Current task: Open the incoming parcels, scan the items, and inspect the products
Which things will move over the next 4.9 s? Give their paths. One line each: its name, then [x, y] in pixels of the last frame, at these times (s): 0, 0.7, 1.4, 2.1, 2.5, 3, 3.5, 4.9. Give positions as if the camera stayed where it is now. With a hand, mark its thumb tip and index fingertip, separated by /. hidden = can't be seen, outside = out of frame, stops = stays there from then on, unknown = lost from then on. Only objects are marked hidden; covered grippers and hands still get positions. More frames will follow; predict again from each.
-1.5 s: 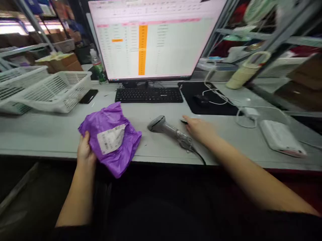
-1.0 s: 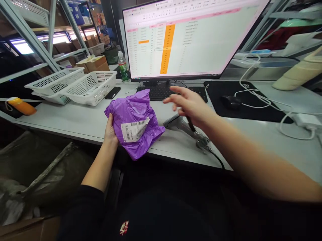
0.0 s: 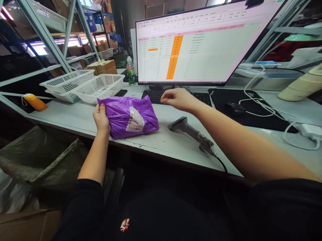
purple plastic mailer: [128, 117] [134, 111] [144, 116] [145, 110] [143, 109] [140, 112] [135, 118] [129, 124]
slim black knife: hidden [170, 108] [168, 103] [157, 101] [152, 100] [177, 88] [201, 77] [185, 117]
left hand: [103, 102]/[106, 104] [107, 105]/[100, 101] [141, 111]/[138, 110] [129, 112]/[128, 108] [129, 102]/[129, 104] [127, 99]/[127, 100] [120, 102]/[120, 105] [108, 100]/[107, 103]
right hand: [164, 101]/[161, 103] [155, 93]/[158, 94] [148, 98]/[156, 96] [166, 99]/[167, 95] [154, 104]/[143, 98] [142, 104]/[142, 105] [163, 84]/[169, 88] [144, 130]/[145, 132]

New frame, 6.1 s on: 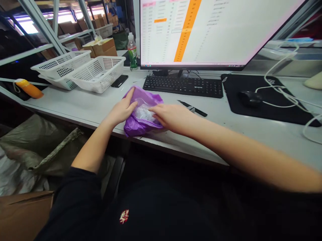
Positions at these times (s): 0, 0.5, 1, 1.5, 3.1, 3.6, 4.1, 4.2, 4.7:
purple plastic mailer: [142, 114] [146, 111] [141, 111] [134, 103] [96, 102] hidden hidden hidden hidden
clear bag with purple zip: [143, 114] [143, 100] [144, 83] [153, 96] [150, 115] [154, 121] [153, 121] [153, 120] [151, 118]
left hand: [135, 103]/[137, 92] [142, 121]/[126, 92] [130, 113]/[127, 104] [128, 80]/[124, 86] [95, 104]/[97, 107] unknown
right hand: [152, 118]/[149, 113] [146, 93]/[147, 94] [143, 93]/[138, 85] [139, 116]/[132, 99] [153, 133]/[149, 118] [158, 147]/[153, 129] [155, 145]/[153, 132] [154, 143]/[156, 135] [157, 140]/[158, 140]

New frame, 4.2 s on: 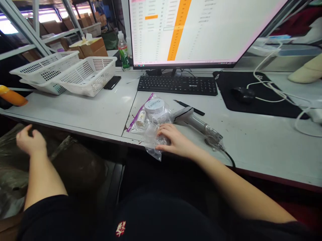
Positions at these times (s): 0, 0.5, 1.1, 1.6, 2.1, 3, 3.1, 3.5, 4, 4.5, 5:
clear bag with purple zip: [151, 123] [149, 120] [147, 106] [125, 117] [113, 108] [122, 100] [123, 104] [119, 110] [132, 104] [124, 106] [125, 105]
round white tin with teal label: [154, 106] [156, 106] [160, 101] [141, 114] [122, 120] [128, 119] [130, 120] [127, 127] [136, 121] [133, 122] [134, 123]
small white and gold bottle: [141, 118] [141, 120] [132, 108] [126, 124] [102, 129] [115, 132] [114, 133] [113, 136] [131, 135] [130, 138] [130, 138]
left hand: [44, 129]/[38, 123] [143, 105]/[142, 109] [125, 90]/[123, 90] [127, 70]/[123, 83] [81, 58]/[89, 75] [64, 46]/[70, 49] [88, 51]/[76, 35] [146, 75]/[144, 78] [87, 59]/[93, 68] [81, 54]/[90, 62] [79, 49]/[89, 57]
right hand: [154, 147]/[156, 139] [157, 143]/[158, 143] [159, 70]/[154, 72] [129, 77]/[124, 76] [165, 83]/[158, 84] [155, 82]/[158, 83] [151, 77]/[150, 78] [150, 81]/[153, 91] [156, 75]/[144, 64] [138, 78]/[133, 75] [133, 65]/[140, 77]

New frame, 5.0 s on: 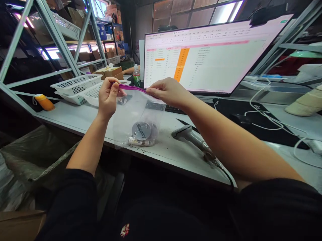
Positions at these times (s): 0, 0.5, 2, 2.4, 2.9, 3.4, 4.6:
clear bag with purple zip: [137, 116] [140, 117] [142, 110] [147, 109] [142, 90] hidden [115, 119]
round white tin with teal label: [141, 131] [142, 130] [134, 108] [145, 107] [151, 112] [155, 117] [168, 121]
round white tin with teal label: [152, 132] [153, 131] hidden hidden hidden [142, 123] [142, 123]
small white and gold bottle: [138, 142] [137, 141] [123, 100] hidden hidden hidden hidden
left hand: [116, 81]/[119, 85] [131, 90]/[130, 81] [124, 106]/[122, 102] [131, 91]/[132, 95] [131, 56]/[130, 69] unknown
right hand: [146, 91]/[150, 99] [146, 91]/[150, 98] [145, 109]/[145, 112] [160, 102]/[146, 109] [160, 106]/[146, 115] [154, 113]/[159, 107] [148, 110]/[148, 109]

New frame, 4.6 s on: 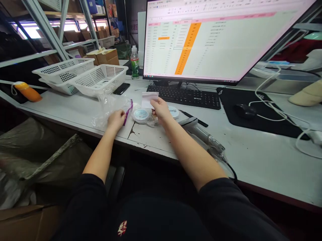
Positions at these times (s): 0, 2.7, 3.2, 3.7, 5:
gray barcode scanner: [199, 133] [199, 133] [199, 133] [199, 132] [206, 124]
clear bag with purple zip: [112, 111] [118, 139] hidden hidden hidden
round white tin with teal label: [172, 112] [172, 112] [172, 112] [172, 112] [165, 95]
left hand: [126, 114]/[124, 115] [109, 115]/[106, 114] unknown
right hand: [150, 100]/[149, 99] [150, 135]/[141, 124] unknown

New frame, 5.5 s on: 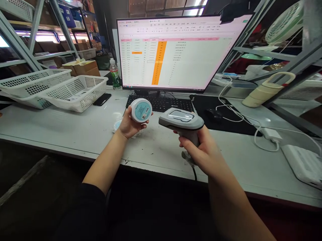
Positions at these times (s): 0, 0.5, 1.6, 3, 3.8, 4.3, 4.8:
gray barcode scanner: [187, 127] [192, 129] [196, 144] stops
round white tin with teal label: [141, 110] [155, 119] [171, 138] stops
round white tin with teal label: [118, 126] [118, 126] [118, 118] [122, 121] [124, 126] [130, 133] [126, 143]
small clear plastic wrapper: [117, 128] [117, 128] [127, 126] [137, 122] [139, 126] [142, 133] [133, 139]
left hand: [131, 103]/[148, 107] [157, 127]/[156, 114] [120, 116]/[117, 110] [116, 116]/[111, 110] [112, 119]/[109, 112] [113, 121]/[117, 121] [112, 128]/[112, 132]
right hand: [180, 136]/[185, 115] [189, 137]/[197, 118] [137, 132]/[136, 117] [147, 123]/[151, 123] [145, 129]/[144, 124] [138, 134]/[138, 127] [129, 147]/[127, 136]

